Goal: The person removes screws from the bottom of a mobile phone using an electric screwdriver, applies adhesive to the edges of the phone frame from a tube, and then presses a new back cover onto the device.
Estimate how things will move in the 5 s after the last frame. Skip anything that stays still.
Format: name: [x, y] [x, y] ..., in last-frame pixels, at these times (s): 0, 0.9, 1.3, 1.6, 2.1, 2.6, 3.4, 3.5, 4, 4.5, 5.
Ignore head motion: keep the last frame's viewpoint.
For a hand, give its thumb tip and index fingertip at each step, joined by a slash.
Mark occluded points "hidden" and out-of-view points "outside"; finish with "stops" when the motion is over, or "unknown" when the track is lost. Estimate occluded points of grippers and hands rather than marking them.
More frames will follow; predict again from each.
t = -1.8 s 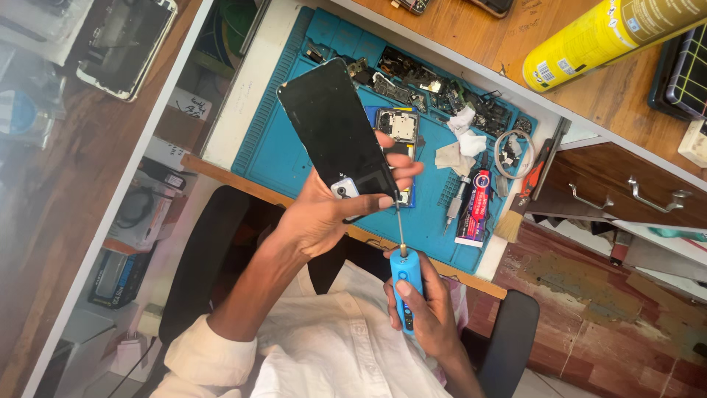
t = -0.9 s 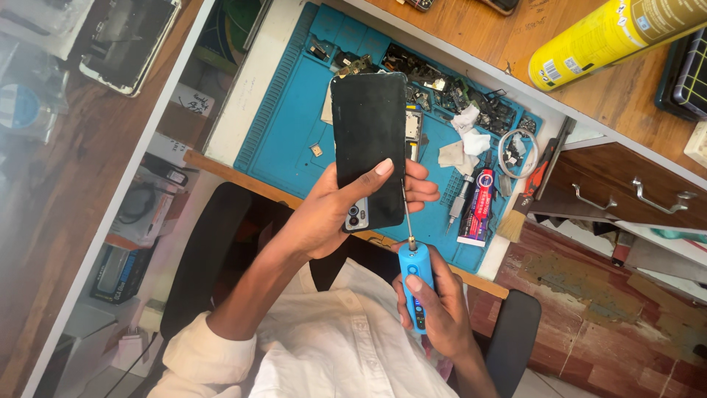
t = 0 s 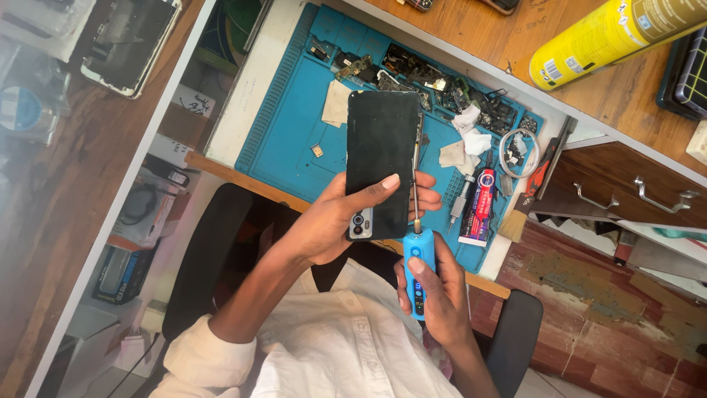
black phone back cover: [381, 165] [395, 189] [386, 194] [390, 211] [388, 229] [330, 148] [327, 136] [327, 136] [338, 141] [351, 148] [358, 164]
blue electric screwdriver: [420, 269] [437, 249] [444, 248] [457, 240] [483, 222] [400, 265] [393, 287] [404, 283] [424, 272] stops
left hand: [395, 177]/[425, 181] [405, 211]/[423, 204] [395, 214]/[418, 167] [390, 231]/[420, 175] [355, 166]/[429, 171] [372, 149]/[382, 144] [342, 116]/[373, 142] [338, 118]/[370, 141] [347, 119]/[409, 131] [364, 125]/[425, 151] [377, 149]/[424, 188]
right hand: [415, 258]/[405, 248] [431, 238]/[425, 218] [429, 243]/[432, 212] [444, 238]/[451, 208] [460, 218]/[481, 181] [392, 264]/[391, 218] [383, 284]/[379, 251] [394, 277]/[390, 244] [412, 263]/[410, 231] [416, 265]/[414, 233] [412, 274]/[414, 237]

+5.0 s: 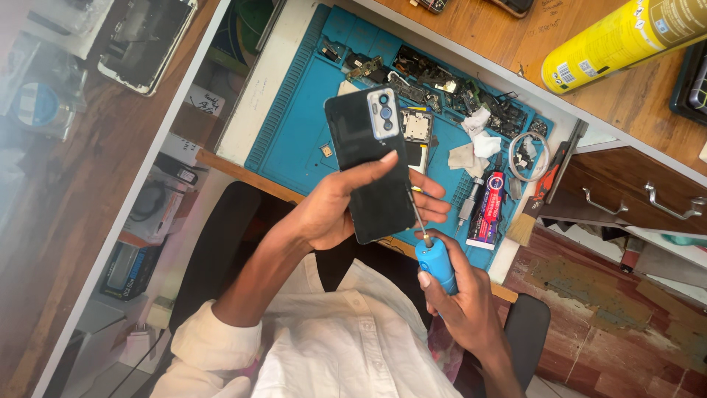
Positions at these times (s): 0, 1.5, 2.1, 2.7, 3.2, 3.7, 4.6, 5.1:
black phone back cover: [370, 164] [392, 203] [387, 214] [387, 214] [391, 214] [393, 216] [396, 216] [385, 206]
blue electric screwdriver: [436, 270] [442, 256] [468, 247] [461, 247] [450, 255] [441, 259] [432, 268] [426, 276]
left hand: [390, 150]/[436, 189] [400, 178]/[439, 168] [405, 191]/[435, 165] [399, 183]/[436, 182] [397, 173]/[439, 167] [394, 173]/[437, 165] [388, 172]/[433, 160] [373, 159]/[420, 151]
right hand: [420, 274]/[422, 237] [430, 253]/[434, 217] [451, 253]/[463, 209] [444, 249]/[457, 212] [435, 254]/[444, 216] [429, 254]/[439, 217] [423, 263]/[429, 228] [415, 269]/[420, 234]

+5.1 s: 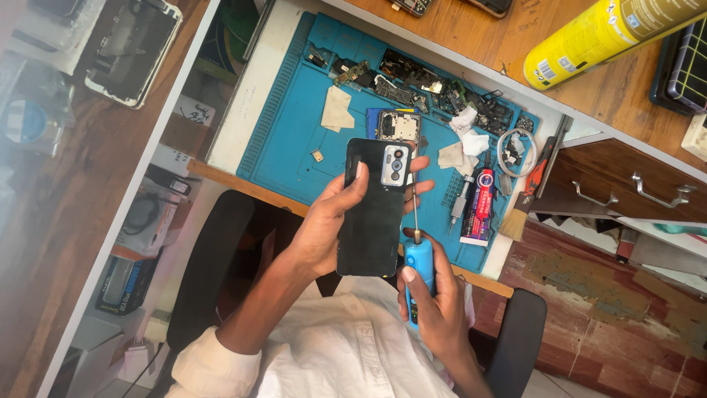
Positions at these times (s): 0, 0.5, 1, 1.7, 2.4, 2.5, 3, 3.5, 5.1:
black phone back cover: [373, 208] [382, 229] [276, 192] [326, 222] [279, 183] [279, 183] [279, 181] [282, 179] [287, 182]
blue electric screwdriver: [419, 275] [440, 245] [465, 244] hidden hidden hidden hidden hidden hidden
left hand: [359, 161]/[406, 152] [372, 182]/[419, 176] [256, 142]/[309, 141] [321, 181]/[357, 195] [256, 147]/[287, 136] [257, 144]/[292, 136] [256, 142]/[291, 136] [260, 141]/[294, 137] [268, 143]/[300, 141]
right hand: [407, 269]/[411, 234] [445, 232]/[454, 193] [460, 225]/[485, 192] [589, 201]/[589, 196] [699, 97]/[692, 111] [689, 110]/[687, 129] outside outside unknown

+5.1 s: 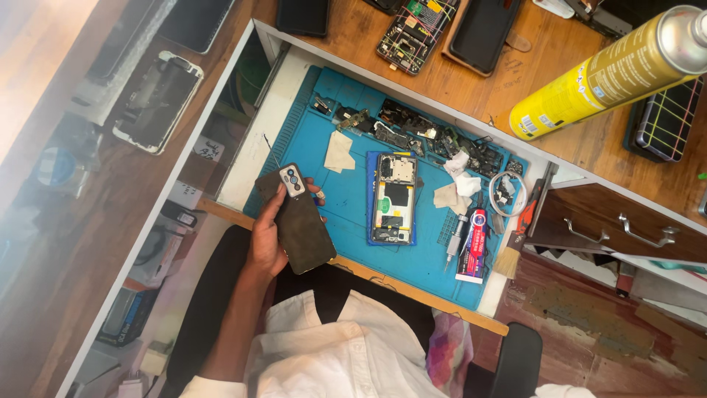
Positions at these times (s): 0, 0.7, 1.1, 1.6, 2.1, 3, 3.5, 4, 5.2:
black phone back cover: [296, 219] [298, 218] [298, 200] [301, 194] [301, 196] [297, 194] [325, 215] [337, 212] [347, 236]
red and blue adhesive tube: [473, 245] [473, 245] [473, 245] [473, 245] [473, 245] [471, 236] [457, 245] [388, 260] [556, 231]
left hand: [279, 184]/[308, 181] [282, 184]/[307, 169] [294, 163]/[296, 147] [302, 163]/[313, 176] [295, 168]/[312, 169] [291, 168]/[301, 158] [307, 179]/[345, 182] [304, 170]/[346, 173] [332, 187]/[369, 177]

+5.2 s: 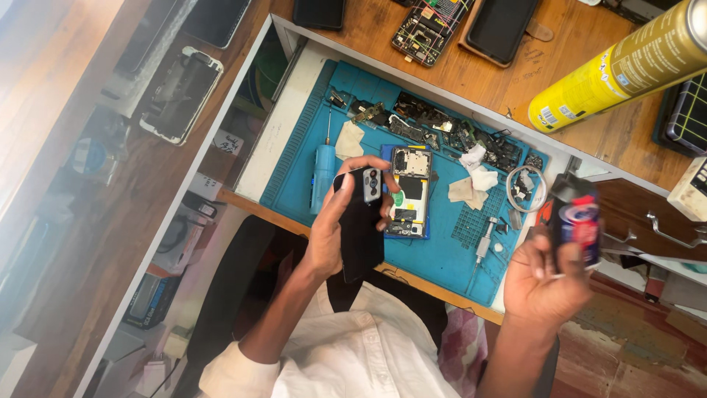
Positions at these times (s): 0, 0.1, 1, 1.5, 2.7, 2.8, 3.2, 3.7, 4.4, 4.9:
black phone back cover: [360, 223] [366, 230] [409, 249] [410, 249] [403, 246] stops
red and blue adhesive tube: [576, 227] [592, 230] [477, 272] [496, 262] [459, 277] [459, 277] [464, 273] [465, 269] [468, 265] [476, 263]
left hand: [346, 174]/[383, 166] [333, 175]/[385, 175] [346, 176]/[441, 180] [345, 176]/[443, 184] [341, 174]/[445, 185] [341, 175]/[445, 185] [343, 174]/[443, 184] [341, 175]/[442, 183] [341, 173]/[439, 182] [341, 175]/[439, 178]
right hand: [575, 250]/[585, 223] [599, 256]/[599, 229] [520, 290]/[472, 216] [558, 281]/[492, 223] [492, 295]/[464, 238] [493, 294]/[466, 237] [494, 288]/[467, 233] [493, 283]/[468, 231] [496, 278]/[471, 227] [502, 276]/[480, 226]

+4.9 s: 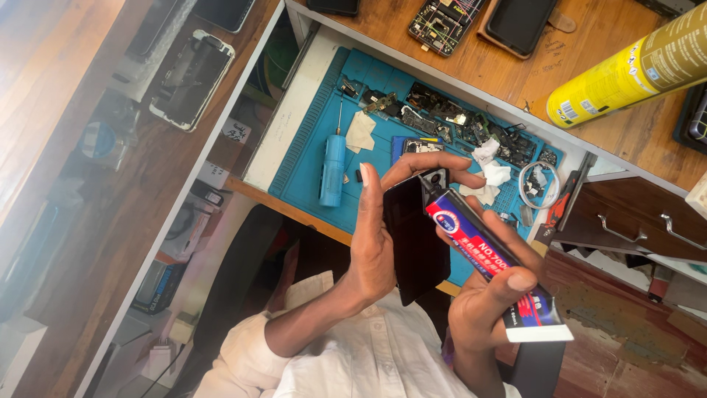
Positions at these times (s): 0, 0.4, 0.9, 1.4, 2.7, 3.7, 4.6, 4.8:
black phone back cover: [415, 237] [416, 234] [414, 232] [413, 233] [412, 232] [442, 234] [429, 204] [429, 205]
red and blue adhesive tube: [493, 261] [496, 258] [491, 259] [503, 253] [507, 250] [558, 225] [451, 272] [453, 271]
left hand: [354, 167]/[455, 171] [351, 165]/[453, 158] [350, 165]/[453, 158] [350, 164]/[451, 157] [349, 167]/[443, 153] [423, 180]/[489, 175] [410, 165]/[474, 151] [410, 166]/[474, 153]
right hand: [518, 275]/[495, 222] [521, 271]/[497, 217] [522, 270]/[495, 218] [527, 263]/[503, 213] [537, 264]/[515, 215] [616, 257]/[573, 201] [463, 278]/[446, 234] [464, 275]/[449, 233]

